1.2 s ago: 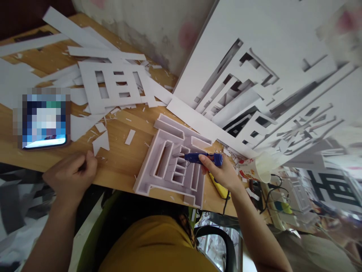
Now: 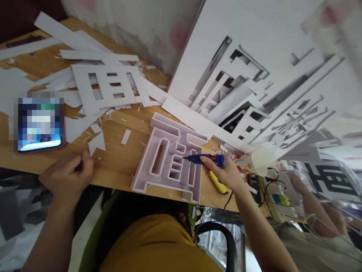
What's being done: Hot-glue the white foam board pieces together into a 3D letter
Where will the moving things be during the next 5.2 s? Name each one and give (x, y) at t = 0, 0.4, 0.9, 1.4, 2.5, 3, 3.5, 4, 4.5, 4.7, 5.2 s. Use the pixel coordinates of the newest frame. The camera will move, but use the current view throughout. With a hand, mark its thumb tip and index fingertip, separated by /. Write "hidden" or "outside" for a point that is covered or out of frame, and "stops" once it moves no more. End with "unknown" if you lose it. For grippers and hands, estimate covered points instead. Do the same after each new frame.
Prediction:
blue hot glue gun: (206, 159) (207, 161) (207, 164) (209, 164) (207, 168) (208, 169) (208, 172) (208, 177) (207, 177) (206, 179) (206, 184)
right hand: (200, 157)/(209, 174) (201, 158)/(212, 176) (201, 162)/(214, 177) (203, 161)/(211, 176) (200, 166)/(212, 181) (201, 167)/(210, 182) (199, 169)/(211, 185) (199, 173)/(212, 188) (199, 175)/(209, 188) (198, 178)/(209, 190) (196, 185)/(208, 195)

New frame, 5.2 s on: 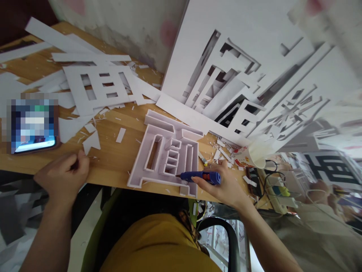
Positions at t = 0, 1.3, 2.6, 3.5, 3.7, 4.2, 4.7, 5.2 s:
blue hot glue gun: (201, 177) (191, 174) (201, 177) (202, 179) (206, 176) (198, 146) (191, 151) (190, 157)
right hand: (191, 178)/(204, 188) (183, 175)/(187, 177) (193, 179)/(200, 186) (192, 180)/(203, 187) (198, 176)/(203, 181) (191, 145)/(195, 157) (184, 148)/(197, 164) (181, 155)/(198, 170)

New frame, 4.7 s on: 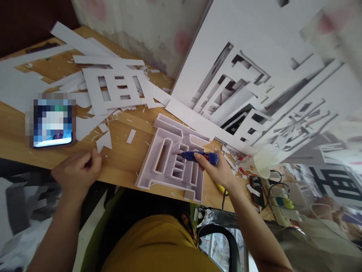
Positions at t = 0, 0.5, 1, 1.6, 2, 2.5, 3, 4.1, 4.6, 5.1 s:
blue hot glue gun: (200, 157) (199, 163) (200, 162) (199, 173) (197, 178) (201, 172) (202, 165) hidden (201, 171) (203, 173)
right hand: (193, 154)/(205, 170) (191, 161)/(205, 176) (192, 159)/(203, 174) (190, 172)/(197, 181) (187, 179)/(197, 188) (193, 169)/(201, 181) (195, 161)/(206, 177) unknown

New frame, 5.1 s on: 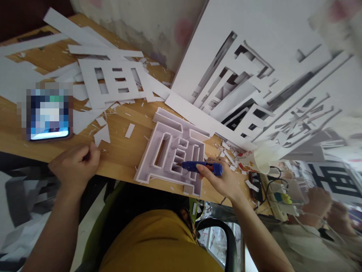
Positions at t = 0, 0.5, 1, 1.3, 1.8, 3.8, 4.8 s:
blue hot glue gun: (203, 168) (207, 168) (214, 170) (207, 170) (211, 167) hidden (201, 166)
long translucent glue stick: hidden hidden hidden hidden (332, 143) outside (256, 171)
left hand: (94, 146)/(87, 163) (93, 146)/(86, 162) (240, 114)/(237, 104) (277, 150)/(271, 145) (335, 130)/(322, 127) (307, 203)/(313, 181) (120, 135)/(120, 133)
right hand: (195, 164)/(203, 178) (197, 167)/(208, 179) (209, 178)/(208, 178) (202, 181)/(203, 180) (205, 174)/(207, 179) unknown

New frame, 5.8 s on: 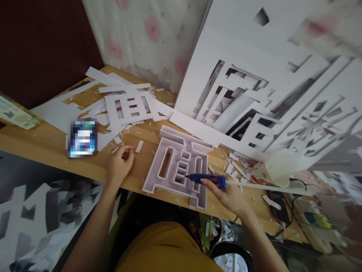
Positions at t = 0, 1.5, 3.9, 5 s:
blue hot glue gun: (208, 180) (214, 184) (264, 203) (264, 203)
flat white foam character cutout: (131, 107) (131, 107) hidden (188, 165)
long translucent glue stick: (265, 187) (272, 191) (303, 246) (303, 246)
right hand: (201, 179)/(211, 190) (211, 179)/(207, 191) (263, 233)/(258, 228) (220, 204)/(214, 188)

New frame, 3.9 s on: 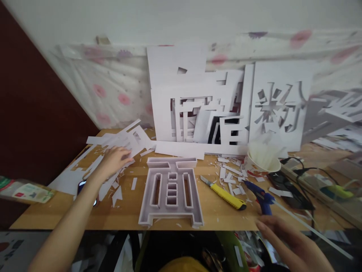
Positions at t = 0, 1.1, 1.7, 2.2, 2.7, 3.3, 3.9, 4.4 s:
right hand: (255, 225)/(256, 223) (208, 211)/(204, 198) (205, 213)/(201, 204) (207, 214)/(203, 203) (207, 214)/(202, 207) (206, 230)/(211, 210) (200, 223)/(202, 211) (203, 223)/(209, 205)

